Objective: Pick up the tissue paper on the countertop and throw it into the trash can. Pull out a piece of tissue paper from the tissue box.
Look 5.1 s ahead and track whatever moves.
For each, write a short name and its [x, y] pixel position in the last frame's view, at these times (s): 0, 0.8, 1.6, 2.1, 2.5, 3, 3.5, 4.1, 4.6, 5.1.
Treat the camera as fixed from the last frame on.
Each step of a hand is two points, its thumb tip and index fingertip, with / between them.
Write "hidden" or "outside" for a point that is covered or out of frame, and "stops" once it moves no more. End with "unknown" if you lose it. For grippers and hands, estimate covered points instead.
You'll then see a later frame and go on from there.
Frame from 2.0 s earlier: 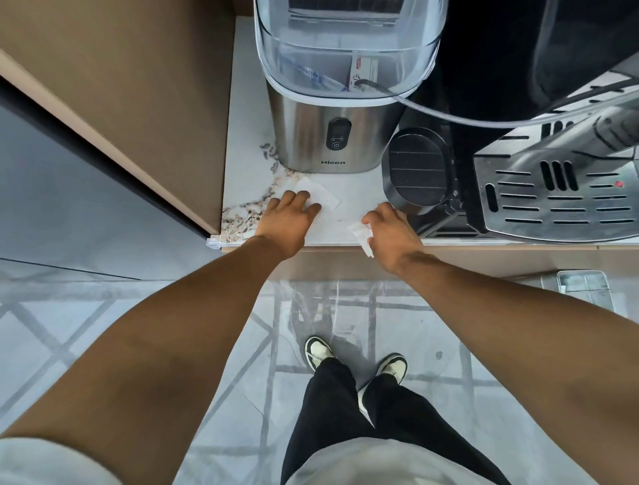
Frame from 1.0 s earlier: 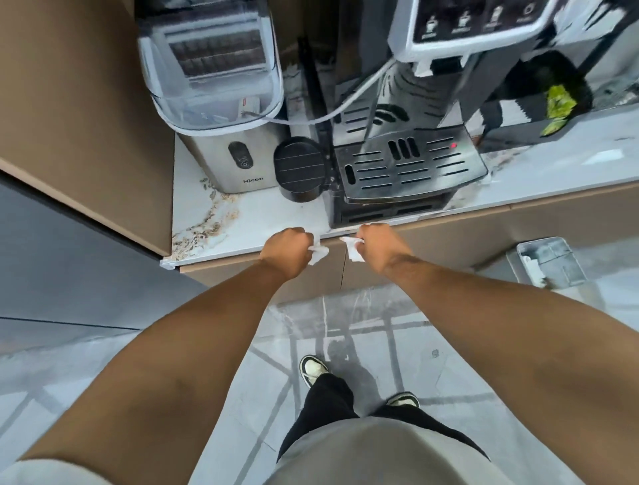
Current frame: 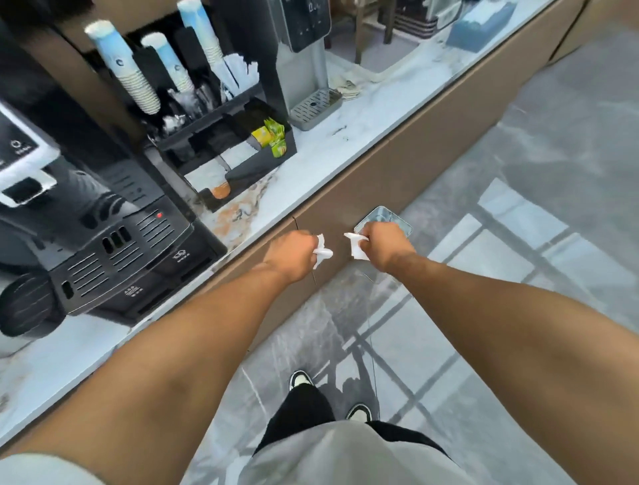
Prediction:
white tissue paper: [321, 252] [390, 181] [390, 184] [395, 213] [389, 226] [386, 227] hidden hidden hidden hidden
white tissue paper: [356, 246] [420, 186] [415, 181] [405, 206] [400, 219] [392, 224] hidden hidden hidden hidden
left hand: [313, 251]/[313, 252] [379, 181]/[381, 184] [384, 187]/[388, 185] [387, 215]/[389, 213] [383, 228]/[384, 229] [384, 226]/[378, 229] [384, 211]/[375, 218] [406, 172]/[390, 180] [418, 117]/[398, 122] [439, 60]/[419, 59]
right hand: [372, 239]/[369, 244] [429, 181]/[427, 185] [425, 179]/[428, 181] [409, 199]/[410, 203] [401, 214]/[402, 218] [393, 220]/[393, 219] [393, 210]/[395, 208] [409, 169]/[409, 168] [422, 114]/[427, 112] [467, 51]/[473, 43]

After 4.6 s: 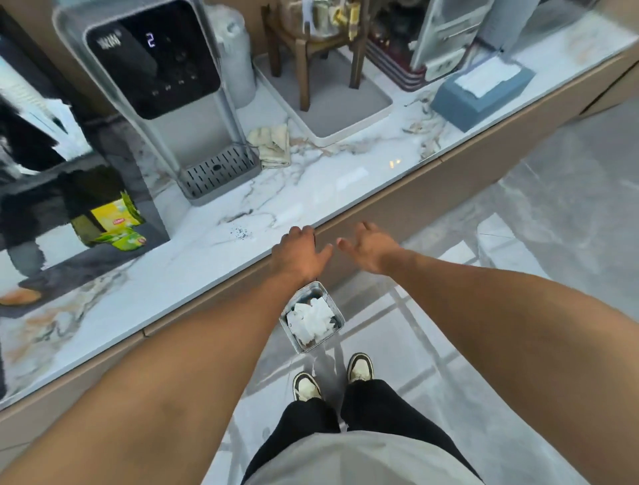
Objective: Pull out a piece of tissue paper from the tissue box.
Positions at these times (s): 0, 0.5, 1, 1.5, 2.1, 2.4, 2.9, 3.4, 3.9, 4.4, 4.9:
white tissue sheet: [489, 76] [489, 76] [489, 76] [489, 76] [489, 76] [489, 76] [479, 78] [480, 70] [467, 69] [436, 85] [368, 148]
left hand: [330, 241]/[310, 232] [367, 177]/[346, 159] [470, 119]/[441, 96] [531, 84]/[500, 61] [498, 73]/[471, 64] [480, 83]/[459, 72] [470, 81]/[457, 73] [461, 67]/[456, 73] [445, 68]/[440, 74] [412, 93]/[404, 99] [345, 162]/[338, 168]
right hand: [339, 235]/[357, 222] [408, 175]/[430, 154] [512, 120]/[535, 94] [563, 86]/[576, 63] [520, 60]/[527, 48] [511, 65]/[512, 48] [507, 73]/[500, 62] [510, 59]/[499, 64] [497, 54]/[485, 55] [457, 65]/[443, 64] [386, 124]/[371, 123]

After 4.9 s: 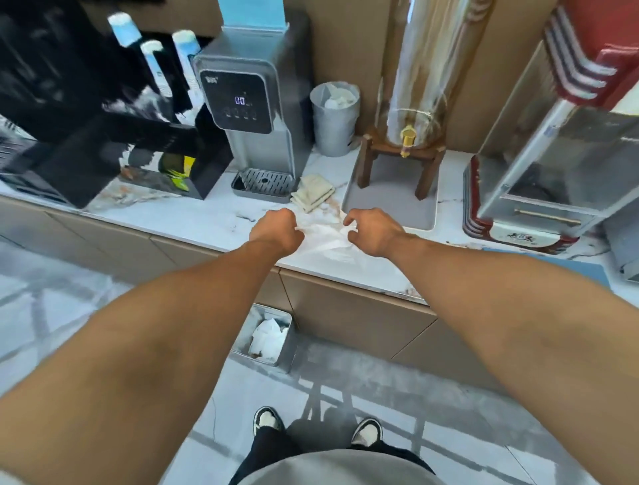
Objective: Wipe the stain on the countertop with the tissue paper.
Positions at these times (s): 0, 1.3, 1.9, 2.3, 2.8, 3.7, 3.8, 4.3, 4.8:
white tissue sheet: [324, 237] [239, 205] [241, 209] [232, 208] [237, 210] [224, 229] [229, 218] [219, 234] [240, 215]
left hand: [294, 232]/[289, 233] [213, 199]/[217, 200] [219, 202]/[222, 204] [219, 206]/[225, 204] [212, 208]/[224, 197] [210, 215]/[220, 204] stops
right hand: [351, 231]/[346, 223] [264, 198]/[264, 203] [255, 209]/[260, 205] [234, 207]/[241, 206] [249, 209]/[244, 206] [238, 219]/[234, 220] [242, 211]/[236, 213] [229, 225]/[223, 229] [253, 209]/[247, 211]

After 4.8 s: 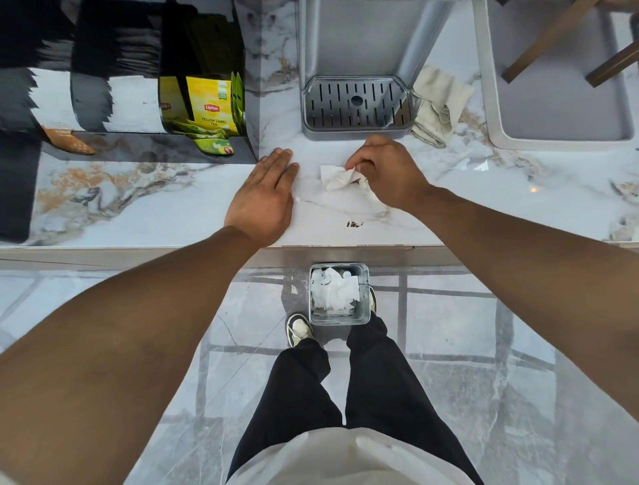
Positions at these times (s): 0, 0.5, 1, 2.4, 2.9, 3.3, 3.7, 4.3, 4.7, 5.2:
white tissue sheet: [339, 178] [339, 216] [334, 175] [364, 169] [314, 152] [324, 266] [300, 183] [362, 187] [431, 173] [397, 155]
right hand: [364, 164]/[350, 168] [364, 207]/[351, 209] [360, 165]/[345, 167] [399, 182]/[385, 167] [334, 146]/[329, 143] [341, 238]/[326, 243] [329, 188]/[309, 187] [387, 208]/[376, 196] [453, 196]/[442, 184] [427, 164]/[415, 153]

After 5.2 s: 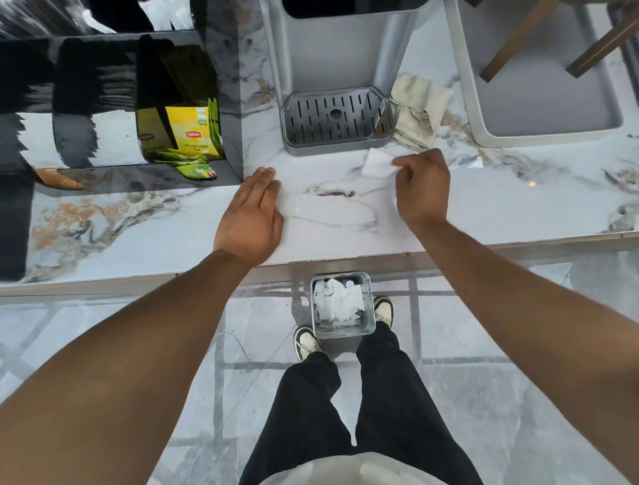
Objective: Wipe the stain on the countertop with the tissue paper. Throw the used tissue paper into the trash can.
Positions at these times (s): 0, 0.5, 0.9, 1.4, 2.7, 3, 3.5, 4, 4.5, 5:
white tissue sheet: [380, 164] [301, 177] [285, 220] [338, 169] [323, 199] [312, 209] [303, 225] [340, 231] [376, 259] [360, 292]
left hand: [273, 207]/[272, 183] [264, 212]/[264, 193] [258, 214]/[254, 202] [286, 215]/[285, 183] [284, 191]/[288, 201] [302, 198]/[300, 208] [297, 219]/[295, 218] [309, 224]/[309, 220] [345, 254]/[343, 253] [322, 295]/[318, 291]
right hand: [411, 171]/[398, 160] [327, 183]/[314, 174] [317, 217]/[299, 220] [374, 177]/[354, 169] [356, 205]/[342, 194] [345, 207]/[331, 194] [355, 210]/[367, 182] [387, 205]/[365, 219] [409, 240]/[385, 245] [419, 281]/[404, 294]

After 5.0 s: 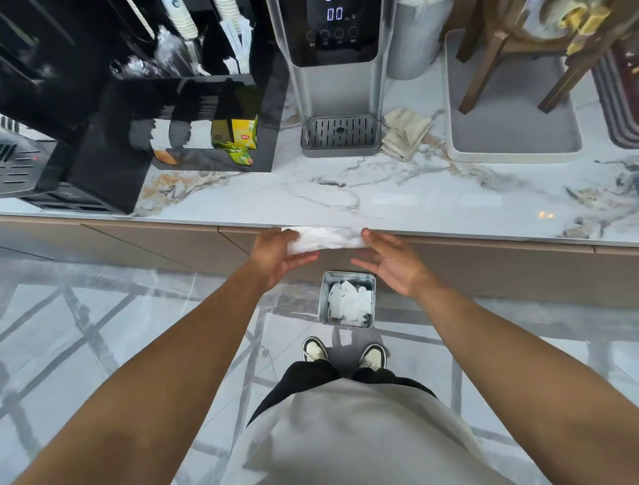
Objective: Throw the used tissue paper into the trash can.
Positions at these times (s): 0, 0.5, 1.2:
white tissue sheet: [324, 239] [329, 261] [337, 307]
left hand: [300, 239]/[298, 237] [308, 256]/[306, 253] [317, 295]/[317, 297]
right hand: [362, 233]/[356, 246] [354, 273]/[368, 256] [355, 307]/[354, 309]

